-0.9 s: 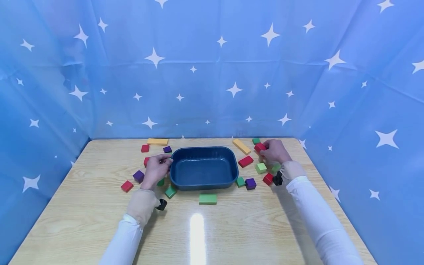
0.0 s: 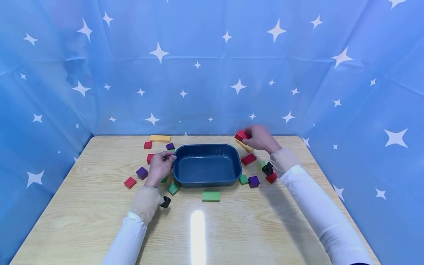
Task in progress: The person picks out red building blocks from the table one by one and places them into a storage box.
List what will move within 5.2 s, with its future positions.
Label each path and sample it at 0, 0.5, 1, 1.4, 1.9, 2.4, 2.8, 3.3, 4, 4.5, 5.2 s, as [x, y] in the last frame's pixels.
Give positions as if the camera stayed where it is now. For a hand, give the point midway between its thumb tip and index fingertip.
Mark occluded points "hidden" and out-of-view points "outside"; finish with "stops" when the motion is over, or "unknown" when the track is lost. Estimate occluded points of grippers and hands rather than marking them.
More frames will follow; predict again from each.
thick red rectangular block: [242, 136] [218, 138] [200, 145] [191, 152] [187, 157] [188, 160] stops
right hand: [248, 139] [223, 140] [203, 147] [194, 153] [191, 159] [192, 162] [190, 164] [193, 163] [215, 149] [239, 144] [249, 156]

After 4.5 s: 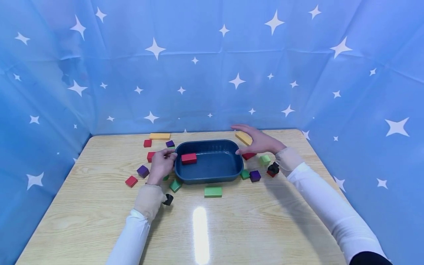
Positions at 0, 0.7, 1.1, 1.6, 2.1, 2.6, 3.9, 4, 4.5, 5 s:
flat red rectangular block: [248, 155] [248, 155] [248, 153] [247, 153] [248, 144] [239, 139] [203, 153] [203, 153] [203, 157] [203, 159]
right hand: [239, 140] [249, 152] [252, 155] [251, 156] [251, 147] [241, 141] [206, 155] [206, 156] [207, 160] [207, 162]

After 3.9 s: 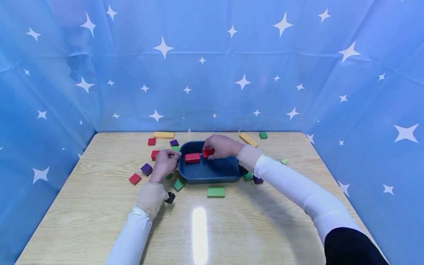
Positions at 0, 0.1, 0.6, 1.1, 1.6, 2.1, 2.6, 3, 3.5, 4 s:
right hand: [210, 155] [210, 156] [211, 160] [211, 162] [210, 160] [214, 153] [234, 147] [253, 150] [274, 156] [279, 166]

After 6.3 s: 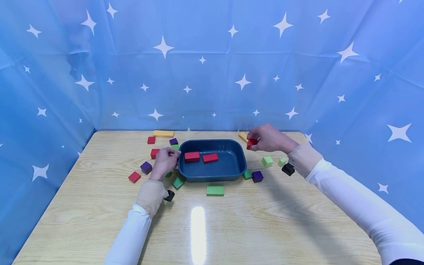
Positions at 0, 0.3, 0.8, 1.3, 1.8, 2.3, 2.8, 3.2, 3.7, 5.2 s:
red cube block: [252, 144] [240, 141] [227, 145] [222, 153] [223, 156] stops
right hand: [255, 144] [243, 143] [230, 148] [226, 156] [227, 158] [224, 156] [226, 149] [237, 143] [248, 142] [249, 152]

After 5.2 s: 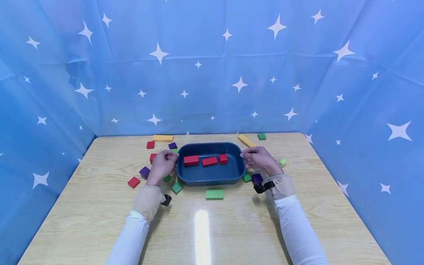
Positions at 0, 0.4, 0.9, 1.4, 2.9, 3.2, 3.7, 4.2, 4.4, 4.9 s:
flat red square block: [150, 145] [150, 145] hidden hidden hidden hidden [158, 139] [174, 145] [180, 147] [191, 159]
left hand: [183, 155] [180, 148] [170, 138] [160, 135] [154, 148] [152, 146] [164, 140] [179, 146] [186, 149] [197, 161]

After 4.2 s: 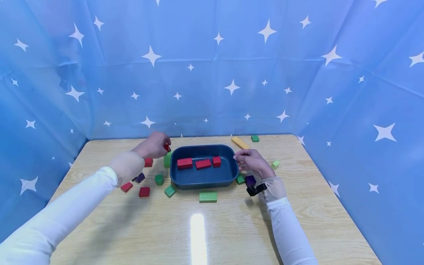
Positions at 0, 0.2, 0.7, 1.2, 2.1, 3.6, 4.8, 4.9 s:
flat red square block: [167, 147] [173, 149] [184, 161] [185, 173] hidden [182, 178] stops
left hand: [172, 148] [179, 151] [190, 163] [188, 174] [190, 176] [162, 146] [157, 163] [156, 164]

